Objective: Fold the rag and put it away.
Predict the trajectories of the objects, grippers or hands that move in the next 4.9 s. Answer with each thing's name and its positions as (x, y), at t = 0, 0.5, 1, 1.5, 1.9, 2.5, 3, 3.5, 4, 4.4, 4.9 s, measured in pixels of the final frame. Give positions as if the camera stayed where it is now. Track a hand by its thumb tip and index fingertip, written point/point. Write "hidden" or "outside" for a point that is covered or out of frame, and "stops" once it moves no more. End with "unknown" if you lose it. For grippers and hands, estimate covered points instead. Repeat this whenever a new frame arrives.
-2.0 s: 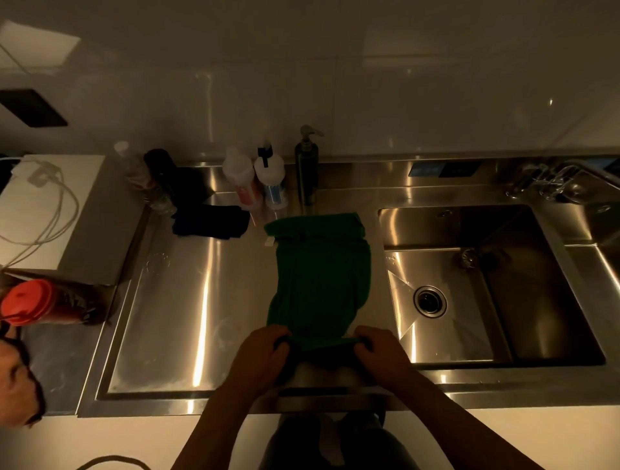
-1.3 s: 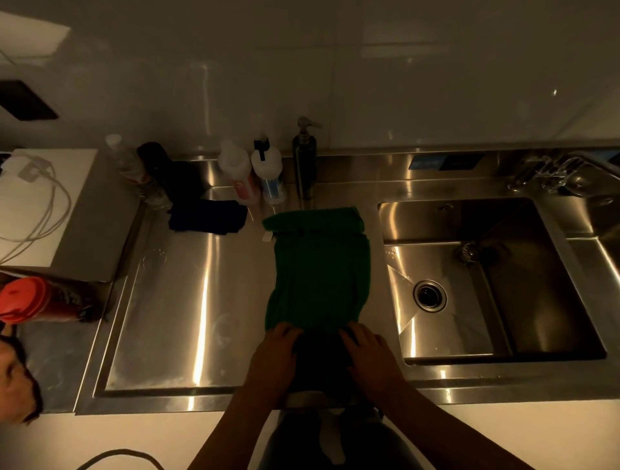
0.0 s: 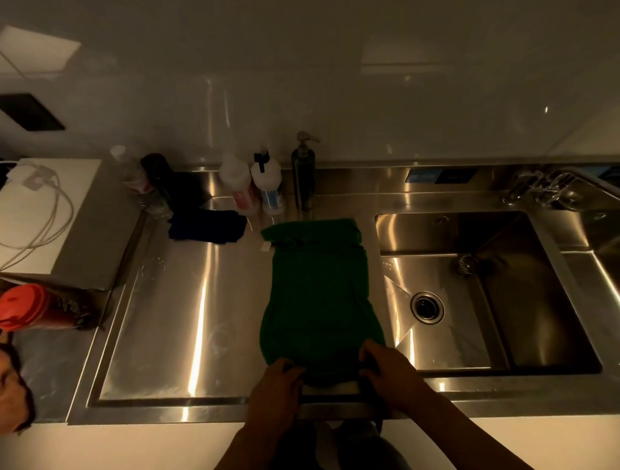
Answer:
green rag: (320, 302) (319, 286) (320, 283) (319, 298) (324, 320) (319, 315) (327, 318) (322, 315) stops
left hand: (300, 376)/(308, 365) (292, 331)/(289, 319) (298, 282)/(297, 267) (289, 331)/(295, 318) (296, 366)/(301, 344) (278, 296)/(284, 286) (295, 294)/(299, 288) (284, 279)/(285, 276) (281, 261)/(283, 263) (287, 246)/(285, 250) (272, 246)/(273, 243)
right hand: (362, 372)/(362, 364) (381, 323)/(370, 315) (345, 285)/(345, 285) (359, 328)/(352, 319) (363, 369)/(355, 354) (349, 298)/(344, 289) (358, 305)/(356, 299) (362, 287)/(358, 274) (370, 261)/(365, 262) (369, 255)/(366, 250) (373, 250)/(372, 253)

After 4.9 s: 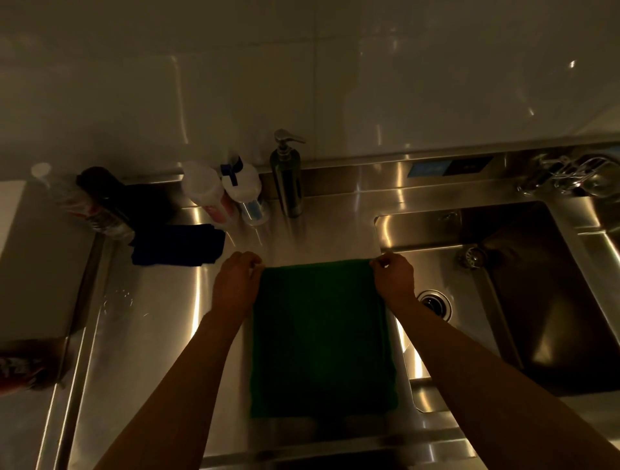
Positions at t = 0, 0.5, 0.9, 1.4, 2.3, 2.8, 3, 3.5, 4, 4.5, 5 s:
green rag: (323, 339) (320, 337) (320, 340) (320, 345) (321, 354) (323, 358) (321, 365) (325, 367) (323, 355) (322, 335) (317, 310)
left hand: (257, 269)/(258, 265) (262, 384)/(259, 372) (257, 402)/(255, 396) (246, 408)/(246, 403) (248, 419)/(246, 403) (240, 429)/(244, 431) (236, 429)/(235, 428) (247, 452)/(256, 444) (242, 436)/(249, 434) (234, 371)/(240, 367) (242, 294)/(237, 280)
right hand: (376, 262)/(374, 265) (388, 351)/(386, 344) (380, 398)/(384, 387) (392, 402)/(398, 394) (383, 430)/(398, 383) (393, 424)/(396, 417) (399, 423)/(402, 416) (416, 443)/(406, 449) (409, 432)/(401, 418) (405, 349)/(402, 347) (378, 276)/(382, 261)

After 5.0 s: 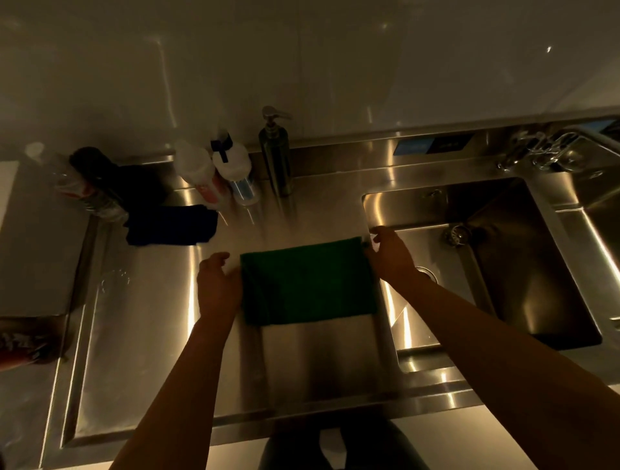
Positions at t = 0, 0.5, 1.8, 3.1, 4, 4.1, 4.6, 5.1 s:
green rag: (308, 283) (305, 282) (304, 290) (315, 314) (341, 313) stops
left hand: (236, 269)/(231, 256) (267, 326)/(261, 315) (234, 334)/(230, 339) (309, 335)/(293, 295) (326, 377)/(325, 333) (322, 380)/(322, 341) (343, 395)/(340, 367) (311, 378)/(321, 359)
right hand: (366, 249)/(369, 235) (347, 318)/(348, 288) (357, 325)/(351, 305) (320, 317)/(314, 272) (361, 368)/(353, 335) (362, 379)/(355, 345) (368, 382)/(364, 369) (382, 375)/(370, 360)

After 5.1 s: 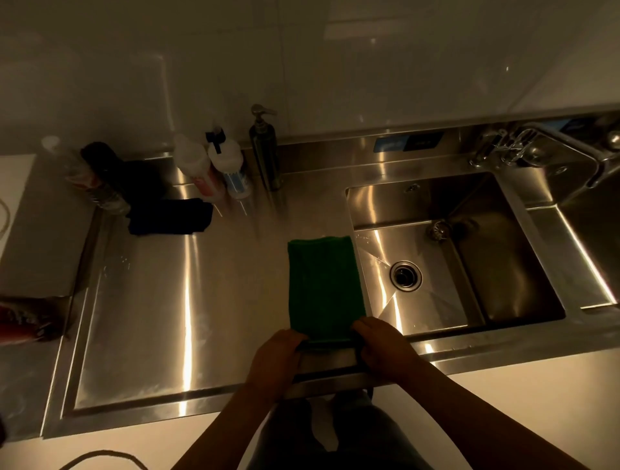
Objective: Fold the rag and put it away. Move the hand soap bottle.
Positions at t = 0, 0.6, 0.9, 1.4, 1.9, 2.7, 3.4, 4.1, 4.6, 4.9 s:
green rag: (325, 291) (323, 289) (320, 278) (318, 278) (285, 270) (141, 204) (137, 198) (158, 216) hidden hidden
left hand: (296, 349)/(306, 334) (295, 291)/(294, 284) (282, 257)/(274, 249) (303, 270)/(286, 277) (269, 269)/(263, 265) (126, 206)/(114, 197) (129, 195)/(127, 185) (279, 138)/(277, 123) outside unknown
right hand: (362, 346)/(351, 333) (353, 287)/(352, 278) (348, 261)/(355, 247) (333, 269)/(345, 266) (307, 267)/(314, 253) (187, 205)/(188, 190) (223, 196)/(217, 183) (429, 174)/(444, 141) unknown

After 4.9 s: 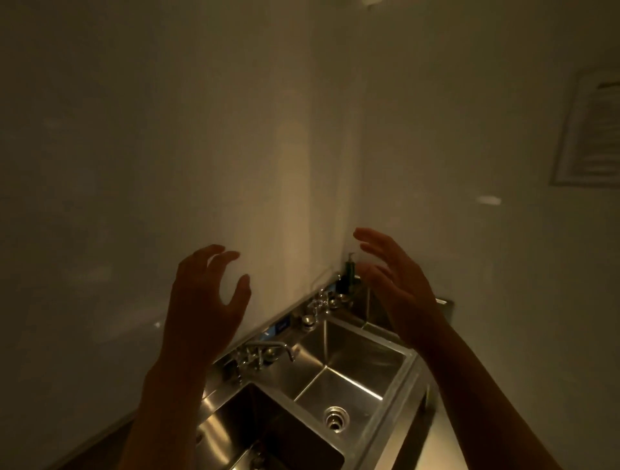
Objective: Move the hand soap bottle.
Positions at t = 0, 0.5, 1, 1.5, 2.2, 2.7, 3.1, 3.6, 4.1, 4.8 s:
left hand: (247, 279)/(238, 258) (286, 276)/(281, 256) (357, 290)/(350, 272) (441, 275)/(432, 264) (405, 252)/(400, 245) (371, 245)/(366, 240) (358, 252)/(353, 247) (360, 246)/(352, 245) (358, 255)/(348, 254) (346, 270)/(335, 269)
right hand: (358, 261)/(356, 230) (402, 257)/(409, 223) (474, 270)/(479, 243) (536, 260)/(535, 240) (462, 236)/(461, 223) (418, 226)/(417, 216) (400, 233)/(397, 225) (384, 236)/(380, 230) (367, 252)/(362, 250) (351, 271)/(347, 264)

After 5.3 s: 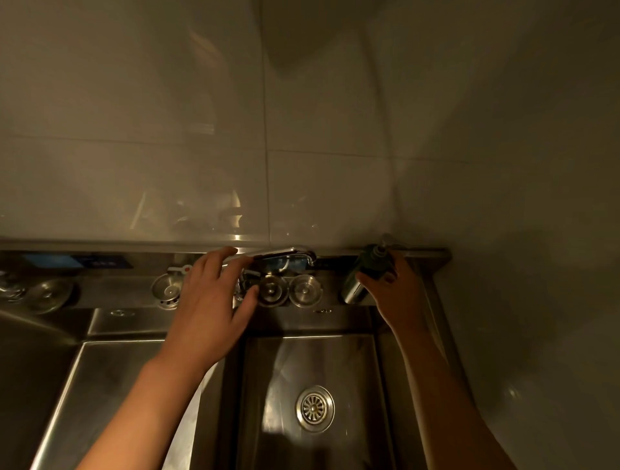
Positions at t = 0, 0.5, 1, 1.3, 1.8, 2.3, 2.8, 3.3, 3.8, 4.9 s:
dark green hand soap pump bottle: (367, 271) (353, 288) outside hidden hidden hidden hidden hidden hidden hidden
left hand: (255, 289)/(251, 261) (241, 342)/(231, 291) outside/(98, 445) outside unknown
right hand: (357, 278)/(376, 253) (341, 301)/(364, 255) outside/(110, 422) unknown

